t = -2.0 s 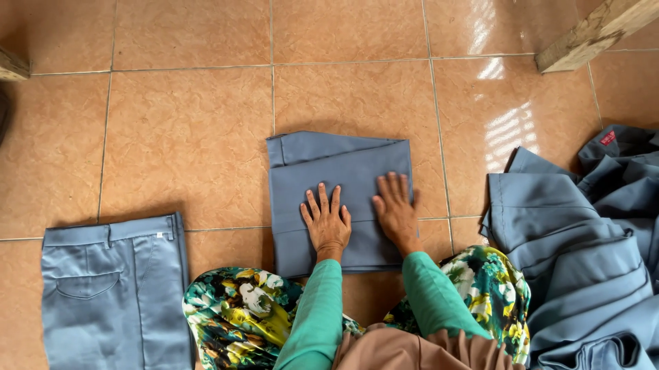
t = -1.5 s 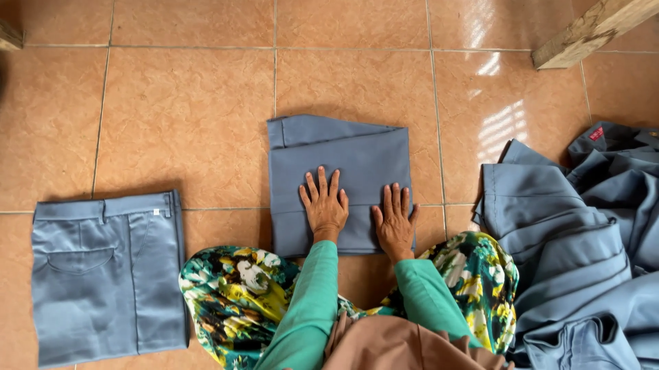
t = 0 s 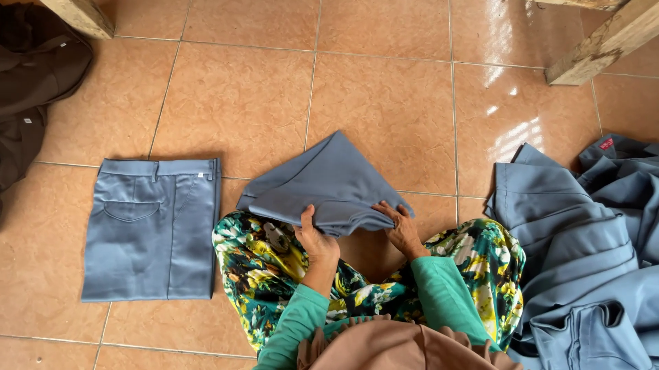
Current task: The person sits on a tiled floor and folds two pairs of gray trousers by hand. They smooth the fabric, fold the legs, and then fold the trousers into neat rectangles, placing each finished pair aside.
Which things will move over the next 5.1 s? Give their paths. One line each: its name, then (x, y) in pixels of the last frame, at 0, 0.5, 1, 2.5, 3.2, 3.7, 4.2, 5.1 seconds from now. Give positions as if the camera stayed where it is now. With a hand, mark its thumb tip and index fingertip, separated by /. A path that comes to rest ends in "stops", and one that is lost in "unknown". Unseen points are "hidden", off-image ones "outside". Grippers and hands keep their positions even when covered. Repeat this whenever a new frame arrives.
folded gray trousers: (325, 192) (352, 155) (356, 154) (355, 164) (357, 165) (357, 166) (359, 166) (361, 163)
left hand: (313, 200)/(296, 202) (359, 215)/(362, 221) (337, 178)/(365, 182) (287, 194)/(287, 197) (292, 188)/(290, 201) (298, 174)/(293, 185) (303, 138)/(298, 141) (385, 163)/(383, 143)
right hand: (386, 222)/(371, 206) (383, 187)/(393, 186) (396, 191)/(399, 182) (408, 225)/(410, 226) (403, 224)/(411, 224) (410, 192)/(412, 196) (421, 151)/(419, 155) (389, 155)/(401, 139)

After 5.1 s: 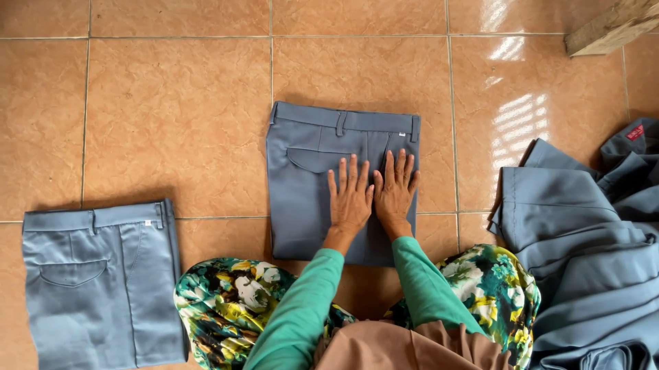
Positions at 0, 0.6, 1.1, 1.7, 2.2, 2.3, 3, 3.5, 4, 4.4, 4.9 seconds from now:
folded gray trousers: (342, 183) (342, 183) (342, 183) (342, 183) (346, 177) (345, 177) (346, 182) (333, 189) (313, 209) (128, 238) (114, 282)
left hand: (372, 185)/(367, 161) (308, 193)/(301, 173) (355, 224)/(350, 199) (293, 217)/(274, 202) (279, 226)/(270, 217) (281, 227)/(271, 223) (356, 248)/(348, 251) (361, 250)/(350, 251) (307, 266)/(300, 254) (101, 332)/(92, 324) (156, 343)/(145, 345)
right hand: (376, 173)/(390, 152) (375, 174)/(389, 155) (357, 212)/(366, 190) (394, 212)/(402, 192) (406, 256)/(416, 241) (411, 257)/(416, 250) (405, 252)/(414, 249) (380, 245)/(385, 241) (385, 167)/(394, 161) (167, 140)/(170, 112) (141, 234)/(163, 205)

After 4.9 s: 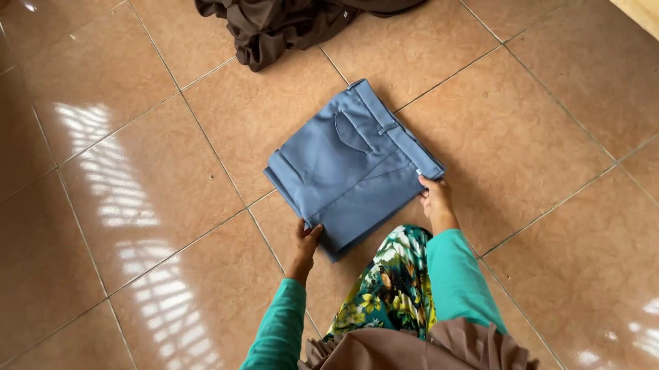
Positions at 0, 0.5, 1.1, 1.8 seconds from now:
left hand: (322, 225)/(309, 215) (321, 231)/(308, 220) (376, 193)/(361, 172) (481, 213)/(473, 184)
right hand: (415, 171)/(432, 168) (416, 176)/(431, 172) (392, 184)/(406, 159) (485, 222)/(511, 205)

